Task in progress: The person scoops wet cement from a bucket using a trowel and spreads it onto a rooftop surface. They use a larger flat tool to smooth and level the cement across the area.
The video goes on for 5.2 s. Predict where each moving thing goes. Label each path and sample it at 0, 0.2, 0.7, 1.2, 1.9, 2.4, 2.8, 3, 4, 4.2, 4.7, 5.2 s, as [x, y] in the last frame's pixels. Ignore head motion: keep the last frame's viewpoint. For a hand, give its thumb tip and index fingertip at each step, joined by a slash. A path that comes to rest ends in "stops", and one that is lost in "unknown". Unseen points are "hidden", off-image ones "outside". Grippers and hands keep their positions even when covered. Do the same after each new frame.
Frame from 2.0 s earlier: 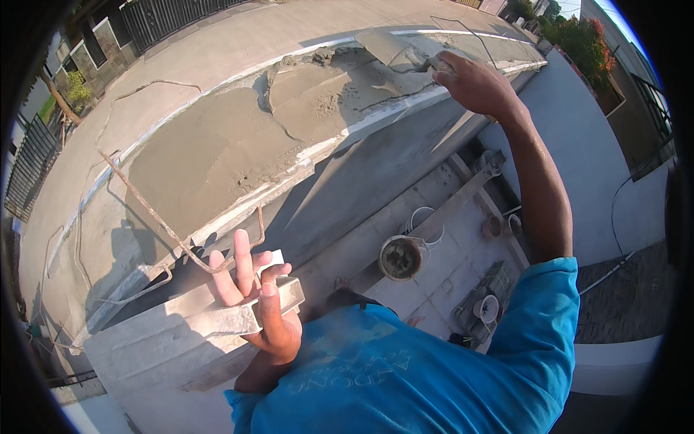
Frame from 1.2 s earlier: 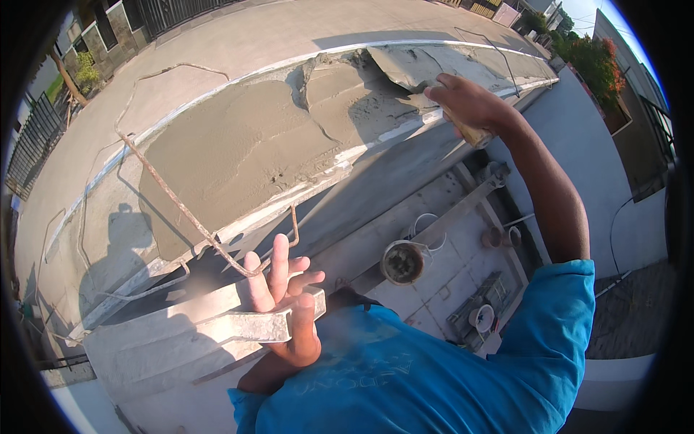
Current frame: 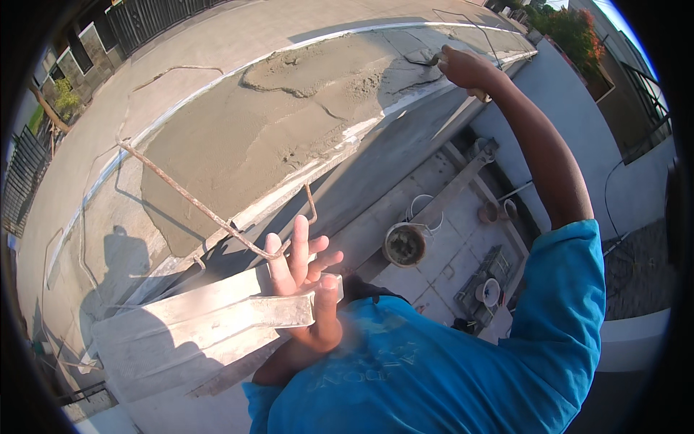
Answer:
pointed trowel with wooden handle: [423, 56] [405, 56] [277, 101] [389, 51] [321, 99] [418, 67] [455, 64] [447, 70] [408, 76] [436, 61] [465, 64] [512, 148]
large flat rectangular plastering float: [206, 331] [204, 329] [191, 325] [206, 327] [207, 330] [222, 324] [231, 326] [233, 323] [230, 327] [244, 324] [264, 319] [256, 317]
left hand: [327, 276]/[262, 229] [329, 277]/[263, 228] [342, 276]/[277, 220] [331, 274]/[264, 222] [329, 271]/[260, 223] [331, 275]/[267, 225] [322, 273]/[255, 231] [324, 274]/[259, 228] [312, 279]/[252, 238] [302, 282]/[239, 247] [291, 281]/[228, 259] [277, 291]/[227, 274]
right hand: [437, 65]/[443, 58] [416, 69]/[422, 65] [300, 107]/[308, 87] [419, 59]/[414, 47] [370, 106]/[369, 107] [440, 83]/[442, 69] [469, 76]/[474, 78] [459, 83]/[464, 83] [440, 100]/[437, 81] [459, 77]/[457, 63] [483, 75]/[482, 62] [533, 167]/[533, 159]

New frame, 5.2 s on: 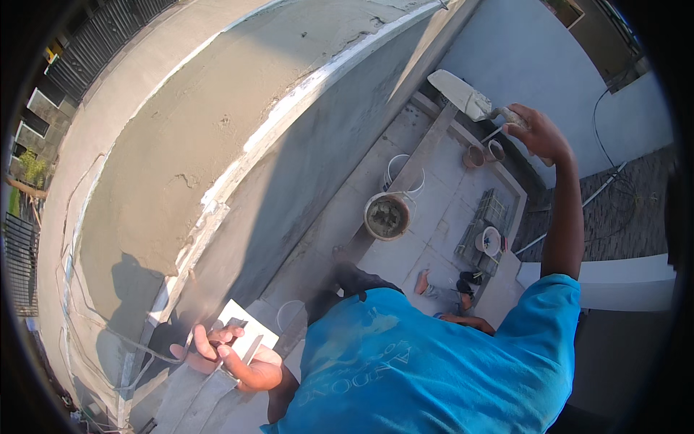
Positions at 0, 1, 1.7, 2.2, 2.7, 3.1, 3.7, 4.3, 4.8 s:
pointed trowel with wooden handle: [475, 104] [397, 224] [387, 225] [382, 230] [385, 223] [404, 221] [371, 136] [60, 334] [65, 367]
large flat rectangular plastering float: [211, 374] [251, 369] [247, 345] [252, 345] [236, 354] [244, 344] [255, 375] [195, 432] [163, 409]
bent rebar clamp: [72, 320] [72, 320] [72, 320] [72, 320] [72, 320] [72, 320] [72, 320] [72, 320] [113, 347]
left hand: [220, 350]/[179, 342] [272, 384]/[270, 386] [267, 362]/[263, 365] [273, 361]/[266, 365] [255, 370]/[246, 375] [262, 363]/[256, 367] [271, 363]/[278, 370] [178, 388]/[176, 385] [148, 353]/[135, 352]
right hand: [506, 126]/[506, 114] [408, 227]/[409, 227] [390, 237]/[391, 235] [380, 234]/[381, 238] [386, 237]/[384, 238] [410, 244]/[409, 242] [473, 228]/[426, 172] [76, 345]/[67, 292] [79, 389]/[65, 334]

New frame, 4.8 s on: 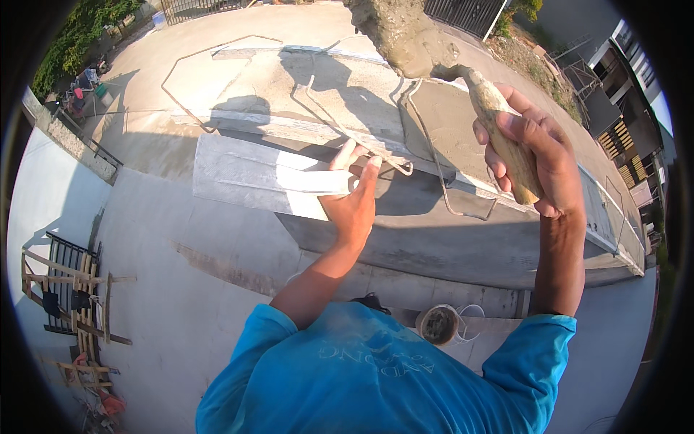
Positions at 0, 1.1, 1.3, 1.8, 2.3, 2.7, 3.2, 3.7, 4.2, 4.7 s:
pointed trowel with wooden handle: [434, 63] [415, 49] [389, 38] [329, 58] [356, 44] [338, 49] [336, 117] [373, 24] [396, 102] [338, 40]
large flat rectangular plastering float: [271, 179] [368, 155] [341, 181] [237, 169] [121, 160] [174, 25] outside outside outside [192, 4]
bent rebar clamp: [323, 112] [417, 111] stops
left hand: [375, 162]/[353, 143] [450, 200]/[442, 200] [428, 217]/[420, 217] [295, 233]/[288, 217] [136, 190]/[160, 193] [196, 56]/[219, 84] [228, 13]/[234, 53] [283, 12]/[294, 56] [258, 5]/[268, 43] [196, 16]/[216, 53]
right hand: [505, 109]/[477, 90] [478, 82]/[467, 72] [432, 69]/[437, 56] [373, 111]/[365, 80] [386, 96]/[393, 70] [394, 68]/[361, 76] [405, 142]/[370, 152] [333, 98]/[366, 61] [374, 205]/[395, 161] [374, 108]/[379, 73]

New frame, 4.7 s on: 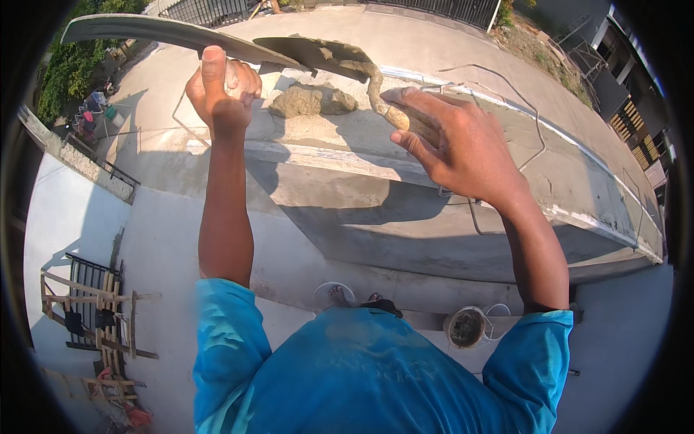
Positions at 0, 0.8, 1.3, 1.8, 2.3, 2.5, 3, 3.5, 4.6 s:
pointed trowel with wooden handle: [352, 65] [377, 115] [314, 131] [306, 148] [352, 166] [320, 133] [377, 155] [408, 193] [389, 110]
large flat rectangular plastering float: [190, 38] [138, 223] [171, 186] [166, 192] [164, 192] [167, 185] stops
left hand: [196, 51]/[224, 87] [168, 224]/[173, 229] [226, 171]/[208, 162] [235, 164]/[208, 158] [231, 162]/[204, 155] [229, 160]/[207, 152] stops
right hand: [397, 138]/[399, 98] [408, 113]/[412, 130] [341, 144]/[359, 146] [336, 179]/[351, 154] [385, 210]/[402, 181] [351, 173]/[368, 151] [405, 192]/[424, 173] [433, 233]/[463, 206] [420, 130]/[433, 127]

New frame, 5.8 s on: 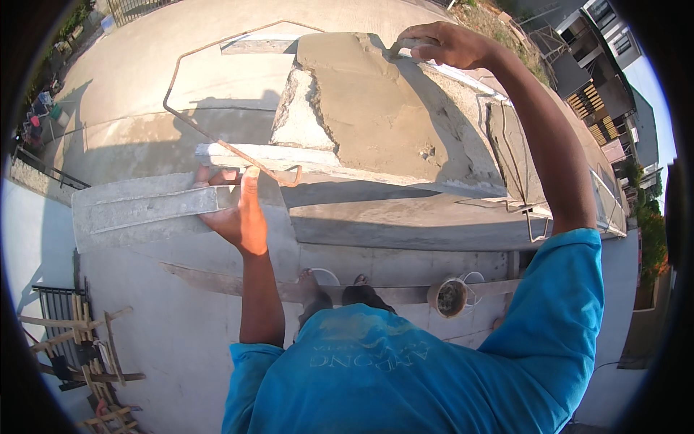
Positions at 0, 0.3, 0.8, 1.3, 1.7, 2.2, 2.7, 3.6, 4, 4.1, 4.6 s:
pointed trowel with wooden handle: [369, 50] [390, 54] [477, 84] [388, 52] [425, 97] [364, 227] [555, 137] [436, 183] [417, 142] [416, 122] [401, 119]
large flat rectangular plastering float: [154, 209] [151, 208] [152, 198] [156, 194] [129, 285] [183, 171] [162, 201] [130, 106] [220, 34] [304, 129] [179, 243]
left hand: [249, 172]/[211, 160] [250, 168]/[211, 161] [248, 168]/[213, 156] [250, 164]/[212, 154] [153, 290]/[180, 277] [125, 193]/[156, 187] [245, 203]/[318, 186] [95, 154]/[146, 175] [208, 109]/[266, 164] [245, 145]/[293, 227] [152, 254]/[180, 280]
right hand: [410, 56]/[397, 41] [429, 66]/[421, 48] [504, 113]/[508, 100] [423, 65]/[430, 56] [479, 134]/[442, 139] [409, 282]/[392, 261] [496, 250]/[507, 216] [476, 217]/[488, 203] [465, 205]/[485, 188] [469, 200]/[491, 177] [469, 138]/[461, 144]

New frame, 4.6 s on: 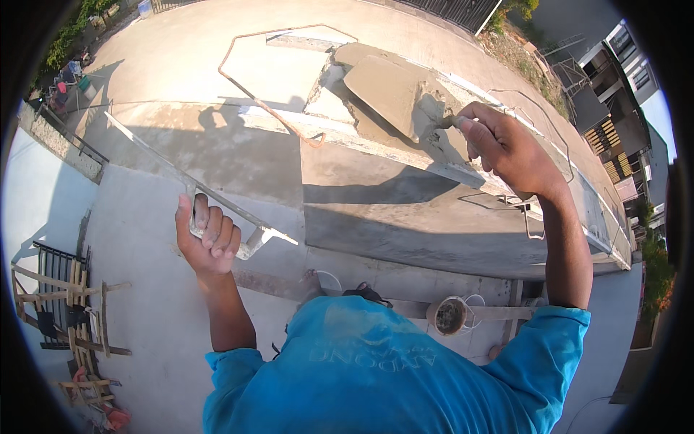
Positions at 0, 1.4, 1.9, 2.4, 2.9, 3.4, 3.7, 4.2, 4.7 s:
pointed trowel with wooden handle: [412, 106] [398, 107] [469, 98] [461, 115] [479, 184] [358, 109] [419, 85] [445, 90] [509, 82]
large flat rectangular plastering float: [204, 190] [215, 191] [219, 186] [225, 186] [222, 187] [230, 179] [226, 183] [227, 186] [193, 190]
left hand: [176, 196]/[196, 223] [218, 193]/[230, 208] [221, 192]/[230, 207] [226, 190]/[235, 204] [225, 190]/[232, 203] [233, 186]/[242, 185] [228, 188]/[238, 204] [223, 189]/[234, 207] [182, 202]/[193, 221]
right hand: [467, 123]/[463, 133] [440, 121]/[446, 110] [496, 118]/[501, 115] [490, 141]/[496, 136] [520, 215]/[521, 211] [409, 133]/[415, 115] [448, 109]/[454, 98] [481, 104]/[483, 110] [534, 103]/[537, 109]

